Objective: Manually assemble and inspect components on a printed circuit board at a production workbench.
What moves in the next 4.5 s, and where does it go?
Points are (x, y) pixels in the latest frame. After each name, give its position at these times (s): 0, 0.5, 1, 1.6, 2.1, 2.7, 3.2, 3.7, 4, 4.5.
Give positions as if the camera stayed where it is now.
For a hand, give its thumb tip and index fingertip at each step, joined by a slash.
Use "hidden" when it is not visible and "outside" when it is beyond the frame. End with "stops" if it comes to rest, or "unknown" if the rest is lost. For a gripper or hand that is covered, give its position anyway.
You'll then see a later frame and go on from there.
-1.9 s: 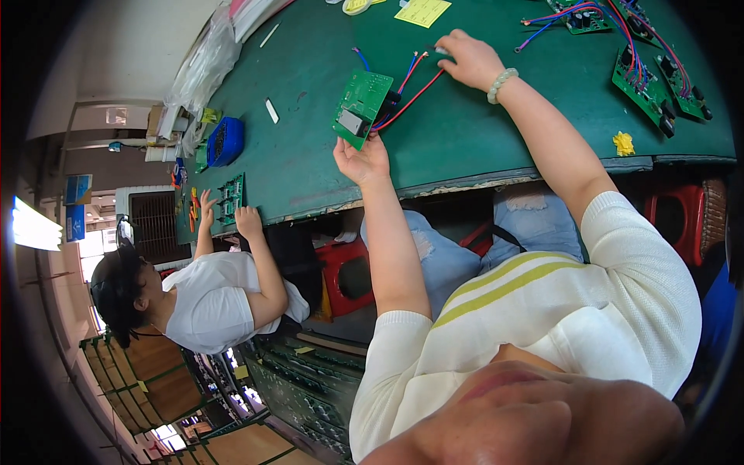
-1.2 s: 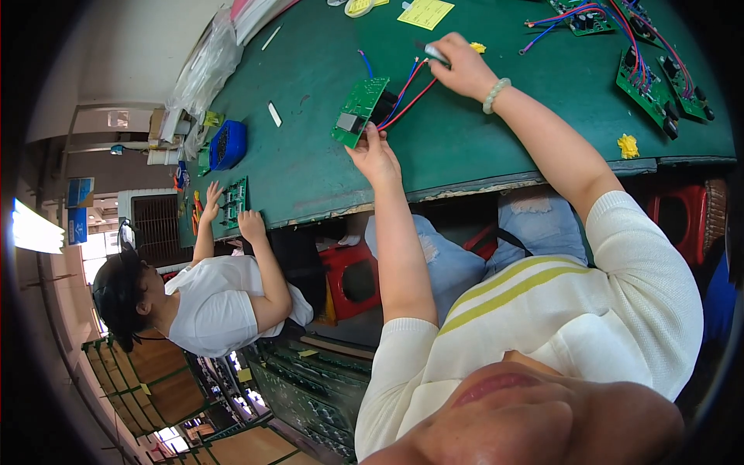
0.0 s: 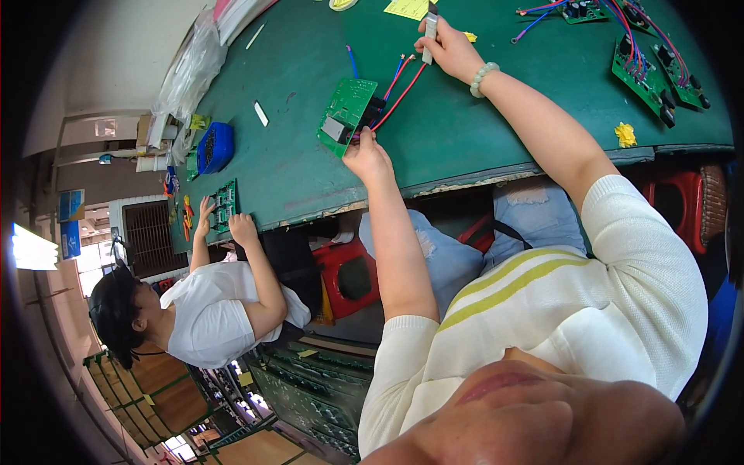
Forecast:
green circuit board with red and blue wires: (348, 116) (347, 117) (342, 118) (339, 135) stops
white utility knife: (430, 34) (419, 34) (424, 35) (420, 37) (428, 34) (422, 47) (439, 34) (423, 45) stops
left hand: (369, 127)/(354, 123) (368, 129)/(352, 124) (356, 135)/(329, 148) (410, 87)/(388, 72) (414, 87)/(412, 88) (415, 87)/(412, 93) stops
right hand: (424, 39)/(424, 31) (414, 42)/(412, 35) (418, 44)/(414, 39) (416, 49)/(415, 45) (420, 44)/(419, 39) (417, 59)/(415, 54) (430, 42)/(431, 40) (419, 55)/(419, 50) (417, 60)/(418, 56) (419, 60)/(419, 56)

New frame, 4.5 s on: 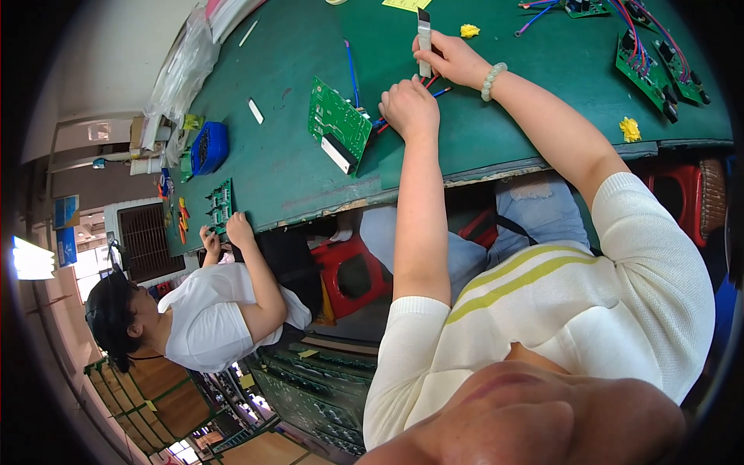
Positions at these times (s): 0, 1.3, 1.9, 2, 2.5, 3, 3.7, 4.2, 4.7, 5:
white utility knife: (424, 42) (420, 39) (422, 45) (426, 42) (430, 43) (442, 34) (428, 45) stops
right hand: (420, 52)/(420, 48) (419, 51)/(420, 45) (417, 60)/(422, 50) (420, 59)/(424, 49) (424, 54)/(430, 47) (430, 47)/(438, 39) (422, 63)/(428, 54) stops

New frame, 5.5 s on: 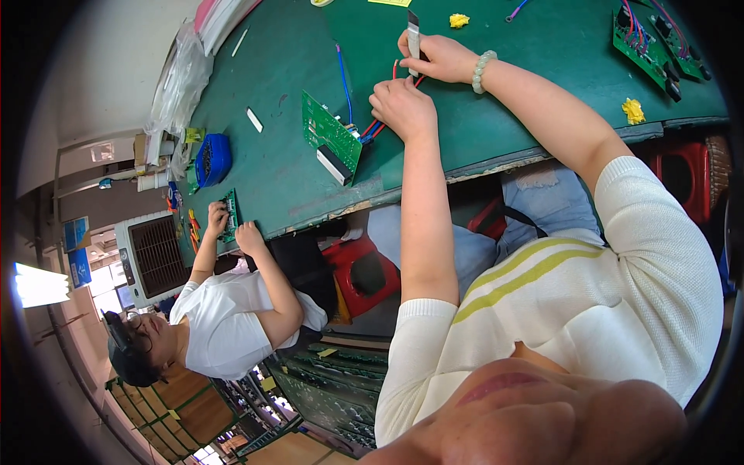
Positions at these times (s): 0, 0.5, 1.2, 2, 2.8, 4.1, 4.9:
white utility knife: (414, 43) (422, 30) (423, 25) (417, 33) (420, 28) (410, 40) (407, 34)
right hand: (408, 59)/(413, 50) (407, 47)/(416, 41) (404, 38)/(413, 34) (402, 49)/(410, 45) (405, 42)/(414, 38) (404, 58)/(408, 51) (403, 57)/(407, 48)

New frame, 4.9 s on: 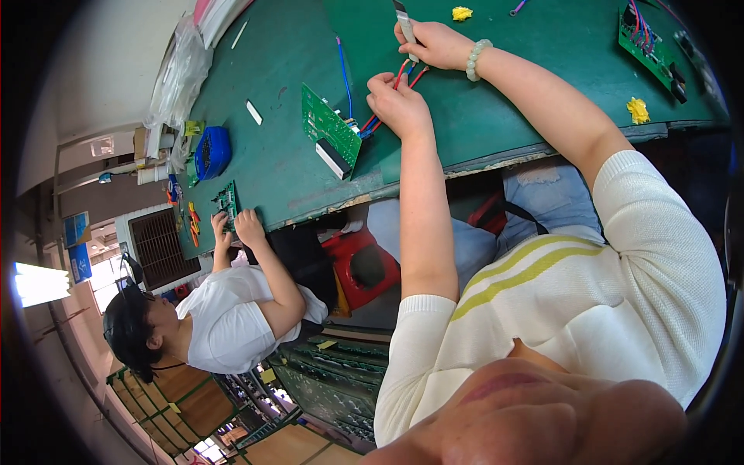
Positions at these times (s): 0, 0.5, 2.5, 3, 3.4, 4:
white utility knife: (406, 28) (405, 30) (425, 29) (423, 29) (416, 32) (413, 39)

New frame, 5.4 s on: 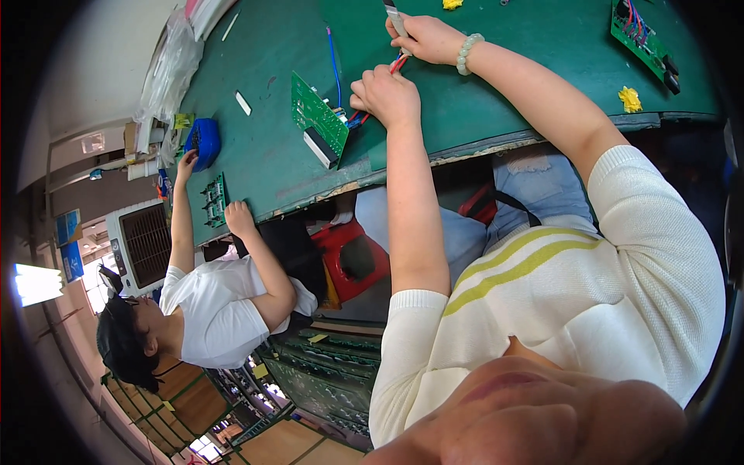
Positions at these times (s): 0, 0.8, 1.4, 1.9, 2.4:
white utility knife: (396, 22) (404, 23) (421, 9) (415, 13) (406, 9)
left hand: (394, 73)/(391, 75) (404, 72)/(400, 76) (394, 66)/(388, 65) (391, 65)/(380, 60) (394, 63)/(390, 65)
right hand: (396, 42)/(399, 35) (404, 41)/(405, 30) (410, 9)/(412, 16) (402, 14)/(408, 19) (399, 22)/(395, 17)

